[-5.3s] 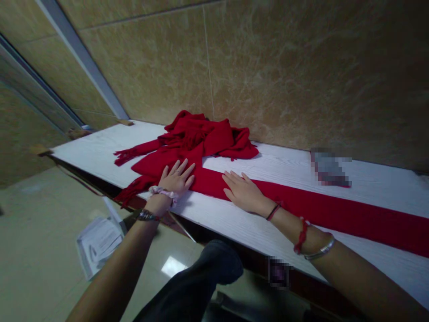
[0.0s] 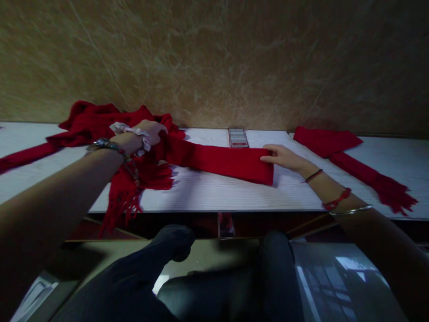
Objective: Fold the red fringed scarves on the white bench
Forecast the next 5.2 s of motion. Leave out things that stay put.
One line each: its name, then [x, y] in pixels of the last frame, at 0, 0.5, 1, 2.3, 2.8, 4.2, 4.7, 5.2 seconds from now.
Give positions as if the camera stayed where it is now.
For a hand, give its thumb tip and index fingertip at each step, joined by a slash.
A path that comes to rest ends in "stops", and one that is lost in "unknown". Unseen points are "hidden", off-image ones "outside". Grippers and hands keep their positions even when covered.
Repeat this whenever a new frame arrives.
red fringed scarf: [201, 158] [232, 134] [218, 158] [239, 157] [220, 157] [214, 156] stops
right hand: [259, 159]/[261, 160] [299, 97]/[315, 91] [263, 154]/[264, 153] [342, 132]/[343, 133] [255, 159]/[252, 150] [256, 164]/[252, 162] [259, 160]/[255, 162] [259, 161]/[256, 163]

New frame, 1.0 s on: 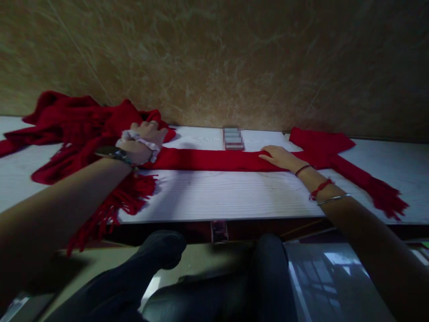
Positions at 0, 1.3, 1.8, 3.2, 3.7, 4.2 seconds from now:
red fringed scarf: [211, 160] [234, 160] [213, 160] [206, 158] stops
left hand: [184, 137]/[180, 135] [219, 164]/[223, 156] [240, 169]/[241, 157] [232, 166]/[235, 165] [230, 163]/[234, 164] [230, 167]/[234, 169]
right hand: [258, 156]/[259, 156] [337, 135]/[338, 136] [251, 161]/[247, 152] [251, 167]/[247, 165] [255, 163]/[250, 165] [254, 164]/[251, 166]

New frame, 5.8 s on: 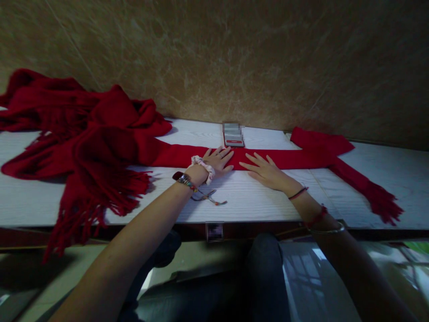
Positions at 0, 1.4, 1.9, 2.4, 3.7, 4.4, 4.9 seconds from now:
red fringed scarf: [198, 155] [199, 156] [204, 155] [203, 155] [189, 155] [209, 157] [200, 157]
left hand: [233, 167]/[233, 153] [234, 167]/[233, 153] [236, 170]/[242, 160] [236, 172]/[244, 163] [239, 171]/[244, 162] [206, 167]/[207, 154] [192, 164]/[196, 161]
right hand: [249, 173]/[239, 164] [313, 160]/[311, 152] unknown

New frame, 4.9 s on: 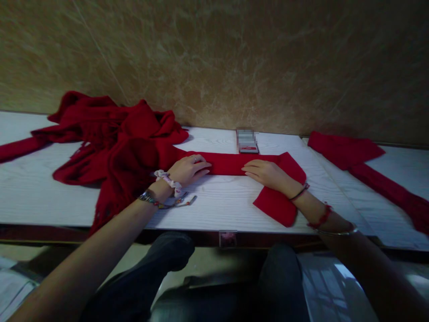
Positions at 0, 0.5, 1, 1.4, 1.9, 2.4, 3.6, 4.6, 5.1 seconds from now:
red fringed scarf: [216, 164] [217, 163] [216, 163] [215, 163] [214, 165] [214, 165] [209, 165] [195, 165] [189, 164]
left hand: [209, 170]/[211, 167] [200, 169]/[211, 166] [205, 170]/[211, 165] [199, 165]/[209, 160] [202, 173]/[208, 173] [203, 176]/[207, 178] [206, 172]/[203, 155] [171, 164]/[165, 148] [85, 138]/[98, 145]
right hand: [247, 174]/[242, 171] [241, 174]/[240, 170] [245, 169]/[243, 170] [245, 166]/[240, 168] [245, 174]/[238, 172] [245, 176]/[241, 177] [215, 169]/[212, 157] [213, 171]/[213, 158] [212, 172]/[212, 159]

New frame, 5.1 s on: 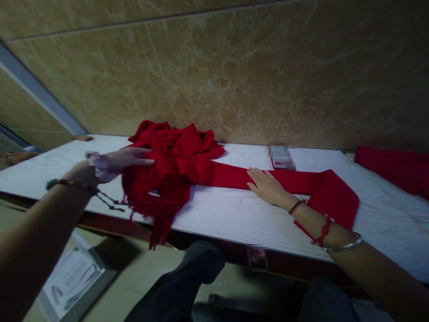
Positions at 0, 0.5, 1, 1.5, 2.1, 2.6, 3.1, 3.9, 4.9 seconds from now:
red fringed scarf: [228, 176] [229, 179] [247, 180] stops
right hand: [248, 184]/[247, 172] [248, 185]/[245, 174] [214, 190]/[206, 183] [217, 189]/[210, 186] [219, 189]/[217, 189] [216, 187]/[218, 189] [222, 181]/[218, 182] [214, 197]/[207, 186] [205, 187]/[203, 175]

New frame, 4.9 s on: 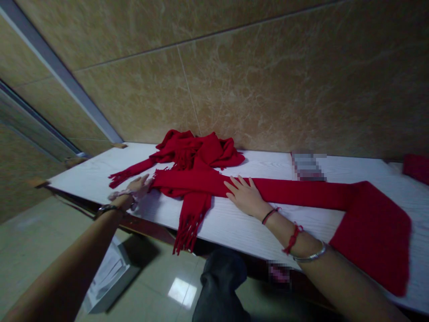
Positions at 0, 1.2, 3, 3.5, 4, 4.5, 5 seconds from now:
red fringed scarf: [271, 191] [260, 190] hidden [275, 190] [302, 191] [310, 192] [314, 194]
left hand: [161, 183]/[162, 183] [150, 181]/[158, 180] unknown
right hand: [228, 194]/[224, 182] [186, 183]/[185, 184] [227, 183]/[224, 165] [330, 181]/[320, 167] [341, 201]/[329, 195] [334, 210]/[336, 211] [329, 207]/[329, 210]

